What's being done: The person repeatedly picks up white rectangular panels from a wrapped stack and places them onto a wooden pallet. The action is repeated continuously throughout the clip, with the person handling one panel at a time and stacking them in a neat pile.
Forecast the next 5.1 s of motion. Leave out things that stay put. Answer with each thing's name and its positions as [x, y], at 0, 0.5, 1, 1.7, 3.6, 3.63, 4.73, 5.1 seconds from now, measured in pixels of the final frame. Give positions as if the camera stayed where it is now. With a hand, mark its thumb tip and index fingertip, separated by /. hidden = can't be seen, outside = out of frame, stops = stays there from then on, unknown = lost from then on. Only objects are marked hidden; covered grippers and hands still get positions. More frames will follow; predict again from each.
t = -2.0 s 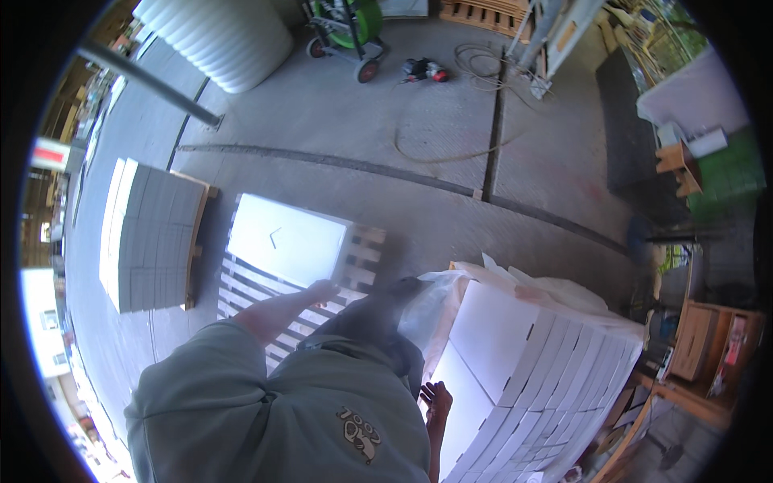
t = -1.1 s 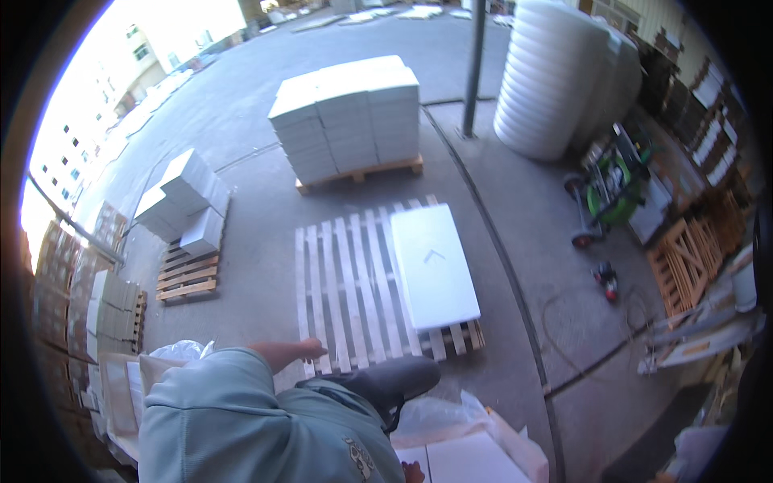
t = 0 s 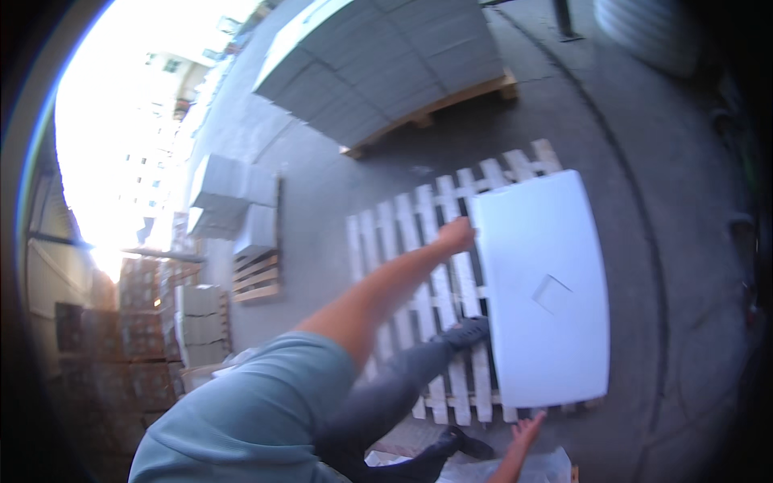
flat white cardboard box with diamond cutout: [543, 287] [545, 290] [542, 294] [518, 322] outside outside [508, 482] outside
left hand: [475, 234]/[464, 233] [508, 198]/[494, 195] [494, 199]/[481, 201] [459, 233]/[456, 237] [548, 444]/[541, 420] [552, 447]/[546, 423] [586, 482]/[592, 455] outside
right hand: [542, 415]/[535, 417] [554, 395]/[542, 404] [553, 400]/[538, 403] [558, 413]/[547, 410] outside outside outside/[420, 482] outside

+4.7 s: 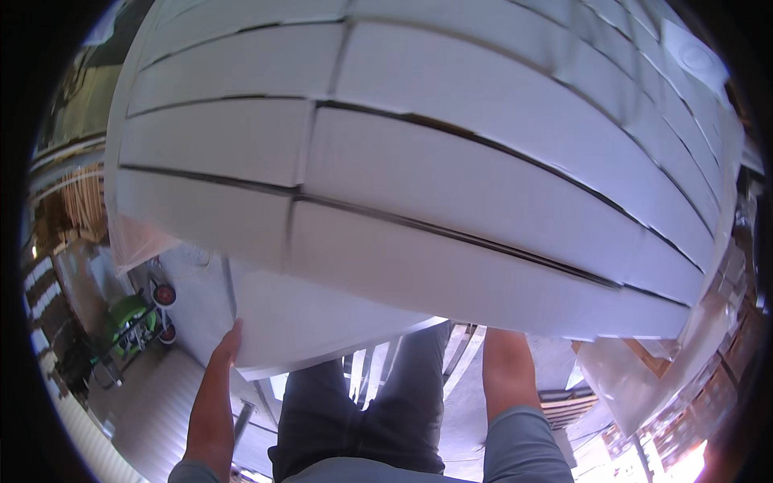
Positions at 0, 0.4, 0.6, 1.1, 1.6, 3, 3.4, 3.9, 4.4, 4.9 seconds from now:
flat white cardboard box with diamond cutout: [316, 321] [333, 310] [347, 303] [420, 319] [477, 320] [480, 313] [500, 317] [523, 311] [539, 314] [562, 308]
left hand: [238, 319]/[247, 329] [234, 326]/[251, 333] [246, 331]/[267, 336] [368, 383]/[380, 387] [392, 336]/[397, 352] [433, 347]/[443, 348] [470, 354]/[473, 349] [503, 341]/[502, 342] [537, 384]/[506, 358] [568, 347]/[517, 327]
right hand: [464, 255]/[470, 260] [409, 336]/[398, 331] [394, 337]/[376, 337] [485, 355]/[455, 361] [554, 343]/[535, 340] [537, 342]/[525, 340] [560, 349]/[549, 346] [584, 335]/[571, 332] [585, 344]/[579, 334] [625, 319]/[614, 310]

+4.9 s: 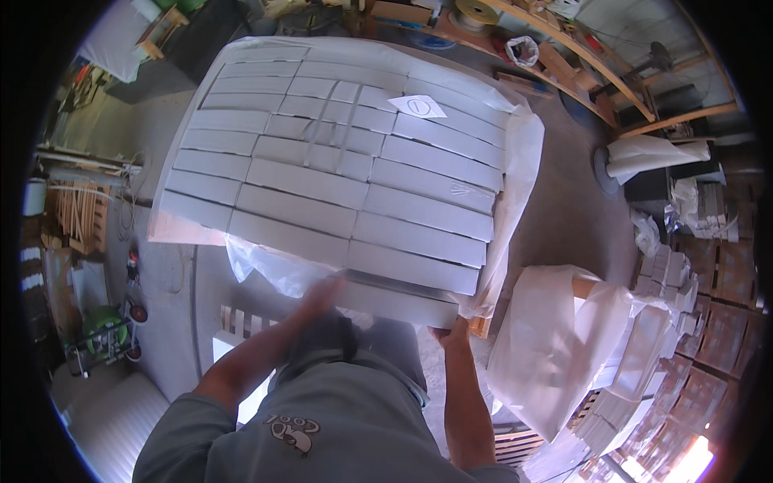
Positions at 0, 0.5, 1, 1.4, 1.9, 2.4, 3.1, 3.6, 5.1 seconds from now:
flat white cardboard box with diamond cutout: [399, 299] [402, 302] [417, 296] [405, 283] stops
flat white cardboard box with diamond cutout: [232, 362] [232, 362] [232, 362] [232, 362] [232, 362] [232, 362] [232, 362] [232, 362] [250, 379]
left hand: [347, 284]/[334, 286] [356, 283]/[339, 283] [363, 278]/[359, 276] [308, 276]/[315, 278] [317, 381]/[324, 390] [291, 375]/[304, 382] [286, 385]/[301, 389] [296, 392]/[311, 392] [253, 422]/[261, 426]
right hand: [455, 304]/[445, 299] [459, 309]/[445, 307] [465, 307]/[466, 305] [471, 297]/[459, 301] [377, 303]/[382, 281] [379, 283]/[370, 262] [303, 283]/[292, 263] [292, 288]/[295, 274] [246, 341]/[257, 331]

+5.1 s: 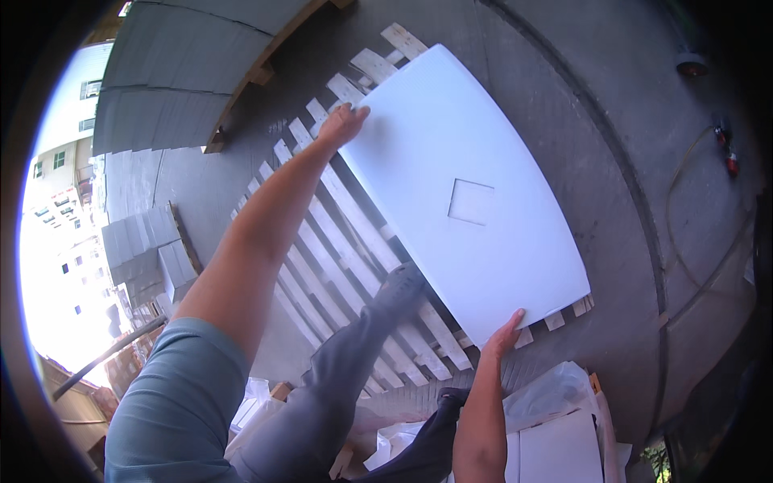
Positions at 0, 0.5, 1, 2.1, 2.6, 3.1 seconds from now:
flat white cardboard box with diamond cutout: [465, 199] [464, 202] [452, 248] [435, 381] [464, 431] [491, 411]
left hand: [366, 109]/[349, 110] [362, 114]/[345, 121] [336, 191]/[343, 199] [361, 272]/[340, 269] [418, 342]/[384, 324] [475, 346]/[454, 319]
right hand: [522, 311]/[514, 315] [523, 313]/[511, 320] [551, 325]/[541, 321] [483, 438]/[467, 438] [487, 471]/[469, 468] [494, 446]/[475, 443]

